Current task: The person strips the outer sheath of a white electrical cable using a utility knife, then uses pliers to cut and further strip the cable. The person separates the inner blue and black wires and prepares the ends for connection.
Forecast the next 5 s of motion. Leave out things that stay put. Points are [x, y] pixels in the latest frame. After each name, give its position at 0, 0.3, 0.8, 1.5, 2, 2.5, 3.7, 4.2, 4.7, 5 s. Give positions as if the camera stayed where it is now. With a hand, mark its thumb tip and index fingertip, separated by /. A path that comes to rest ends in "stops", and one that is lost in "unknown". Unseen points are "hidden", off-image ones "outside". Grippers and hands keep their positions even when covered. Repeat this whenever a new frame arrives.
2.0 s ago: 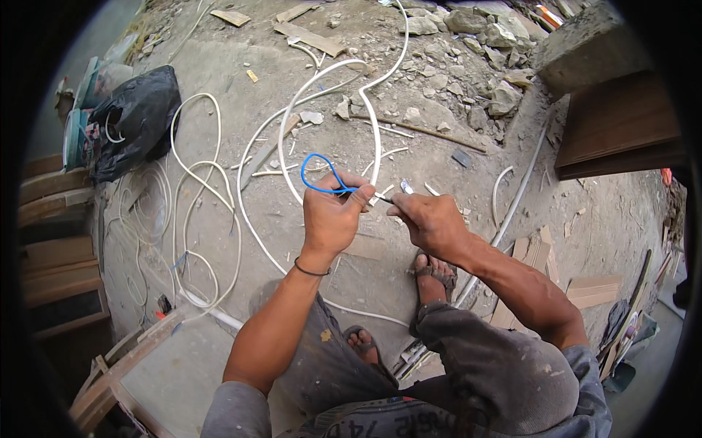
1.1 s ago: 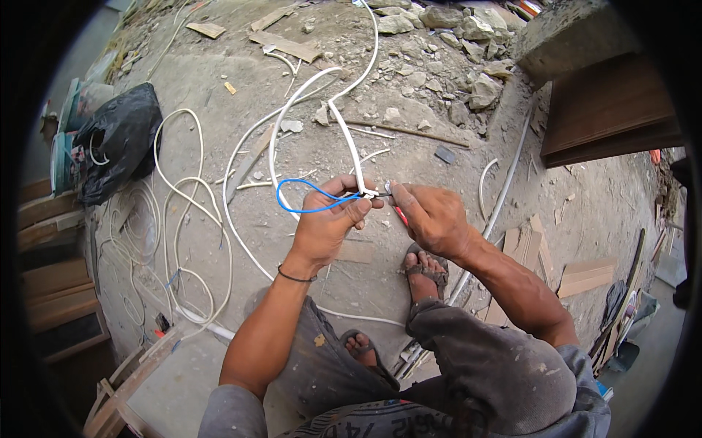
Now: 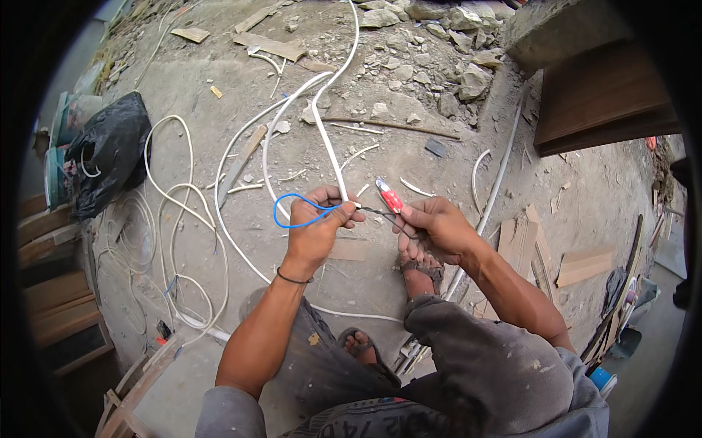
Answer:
white cable with twisted blue and black wire ends: [325, 134] [306, 134] [297, 130] [308, 134] [303, 132] [305, 135] [293, 138] [327, 125] [370, 119] [382, 146]
left hand: [351, 201]/[351, 196] [333, 190]/[333, 186] [334, 196]/[333, 190] [341, 197]/[340, 192] [337, 190]/[336, 184] [333, 189]/[336, 185] [320, 185]/[323, 181] [350, 198]/[348, 185] [361, 220]/[369, 196] [380, 251]/[405, 232]
right hand: [405, 209]/[402, 224] [394, 229]/[394, 193] [393, 225]/[387, 236] [392, 224]/[388, 230] [397, 216]/[394, 225] [396, 217]/[397, 200] [391, 217]/[397, 195] [400, 223]/[394, 242] [413, 226]/[403, 201] [418, 268]/[413, 249]

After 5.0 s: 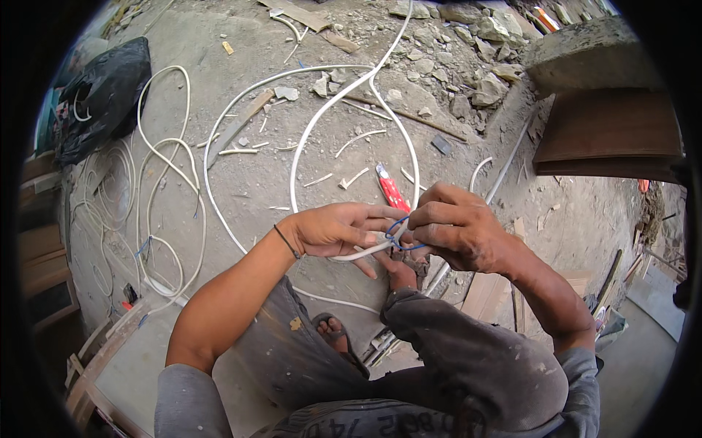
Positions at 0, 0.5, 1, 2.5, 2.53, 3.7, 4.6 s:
white cable with twisted blue and black wire ends: [401, 129] [404, 122] [387, 118] [348, 91] [348, 92] [329, 85] [309, 83]
left hand: [381, 236]/[405, 222] [394, 210]/[398, 210] [400, 215]/[395, 212] [384, 190]/[371, 194] [383, 186]/[371, 192] [387, 176]/[378, 179] [358, 149]/[354, 155]
right hand: [420, 260]/[418, 239] [445, 270]/[443, 262] [448, 227]/[454, 215] [419, 233]/[412, 232] [420, 237]/[422, 219] [436, 207]/[429, 227] [441, 205]/[453, 184]

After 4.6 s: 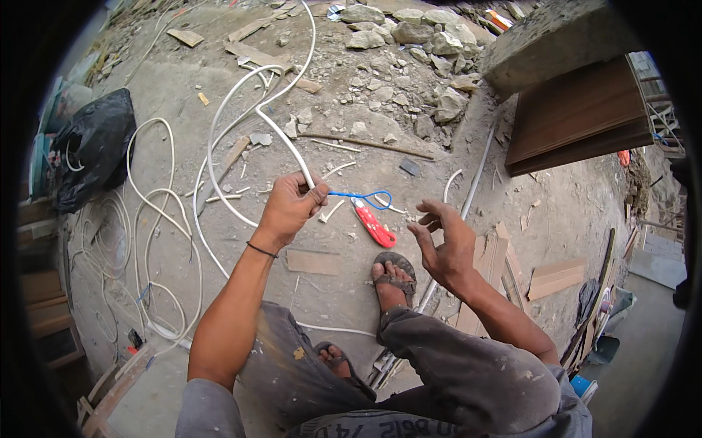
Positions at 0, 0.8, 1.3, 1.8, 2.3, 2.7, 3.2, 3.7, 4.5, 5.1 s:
white cable with twisted blue and black wire ends: [276, 130] [288, 132] [292, 132] [290, 130] [290, 131] [295, 132] [297, 132] [290, 135] [282, 134] [290, 116]
left hand: [328, 185]/[326, 191] [342, 202]/[338, 208] [345, 197]/[342, 202] [341, 194]/[338, 201] [345, 191]/[343, 197] [349, 200]/[346, 205] [350, 195]/[347, 201] [344, 200]/[341, 206] [344, 194]/[337, 202] [358, 190]/[355, 194]
right hand: [410, 224]/[418, 203] [393, 229]/[396, 202] [394, 228]/[395, 211] [398, 233]/[403, 197] [393, 223]/[399, 207] [400, 224]/[400, 234] [404, 228]/[406, 214] [395, 231]/[403, 213] [390, 212]/[401, 216] [398, 215]/[402, 231]

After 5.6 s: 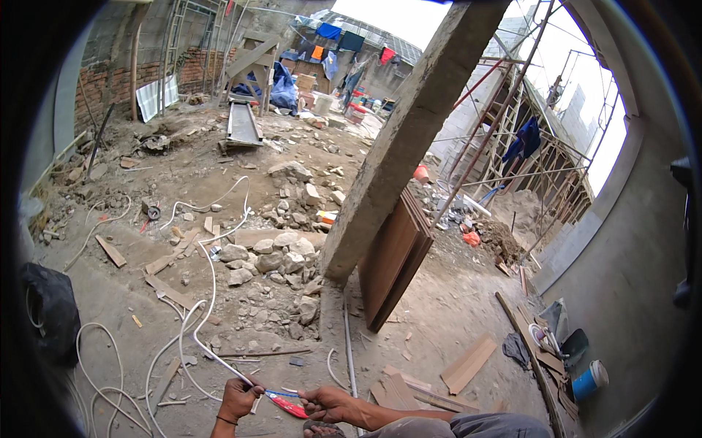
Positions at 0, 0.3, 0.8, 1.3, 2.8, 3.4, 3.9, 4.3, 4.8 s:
white cable with twisted blue and black wire ends: [206, 349] [209, 351] [205, 362] [200, 364] [194, 362] [195, 362] [191, 363] [201, 362] [234, 362]
left hand: [263, 387]/[261, 389] [268, 388]/[264, 391] [246, 382]/[246, 384] [235, 391]/[239, 391] [241, 402]/[235, 402] [241, 404]/[235, 402] [238, 399]/[233, 398] [247, 406]/[244, 401] [276, 404]/[274, 407]
right hand: [298, 393]/[301, 398] [300, 395]/[302, 400] [280, 409]/[284, 408] [274, 410]/[284, 408] [275, 409]/[270, 396] [274, 404]/[277, 405] [272, 400]/[268, 390] [280, 400]/[284, 409] [281, 423]/[277, 403]

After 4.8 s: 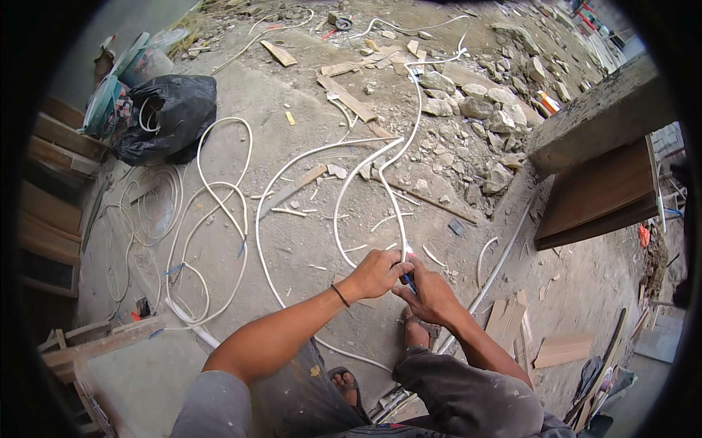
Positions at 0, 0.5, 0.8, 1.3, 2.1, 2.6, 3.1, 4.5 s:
white cable with twisted blue and black wire ends: [391, 194] [397, 188] [404, 194] [424, 190] [408, 169] stops
white cable with a plain cut end: [271, 182] [271, 182] [271, 182] [263, 197] [269, 176] [247, 147] [241, 181] [226, 189]
left hand: [409, 266]/[403, 266] [411, 264]/[402, 262] [413, 272]/[415, 264] [258, 227]/[256, 229] [277, 254]/[274, 254] [255, 159]/[260, 155] [322, 221]/[331, 227] [332, 230]/[327, 226]
right hand: [398, 291]/[411, 265] [401, 289]/[410, 284] [409, 281]/[410, 280] [506, 206]/[507, 187] [383, 344]/[388, 333] [369, 338]/[369, 345] [349, 269]/[342, 284] [341, 249]/[348, 268]

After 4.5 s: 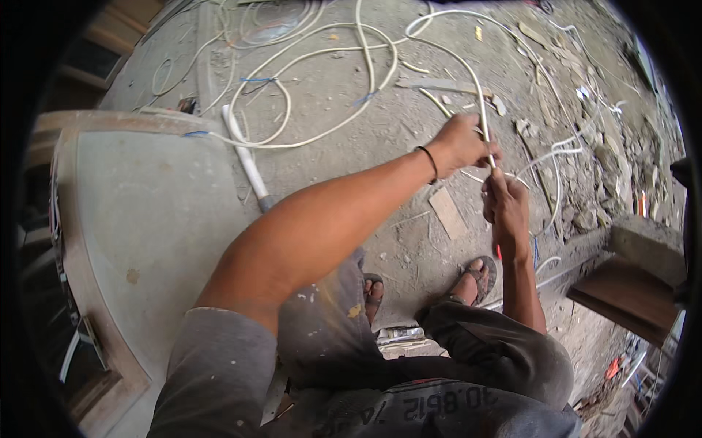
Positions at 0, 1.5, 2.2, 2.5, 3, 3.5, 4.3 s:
white cable with a plain cut end: [410, 35] [580, 102] [554, 76] [531, 65] [535, 65] [537, 69] hidden
red and black long-nose pliers: hidden hidden [528, 254] [498, 247] stops
left hand: [496, 149]/[492, 142] [525, 184]/[519, 184] [547, 162]/[538, 162] [538, 168]/[529, 168] [542, 175]/[530, 172] [541, 176]/[530, 175] unknown
right hand: [497, 171]/[486, 190] [386, 373]/[378, 380] [521, 281]/[512, 257] [487, 267]/[483, 252] [487, 258]/[484, 253] [487, 257]/[484, 253] [483, 260]/[481, 258]

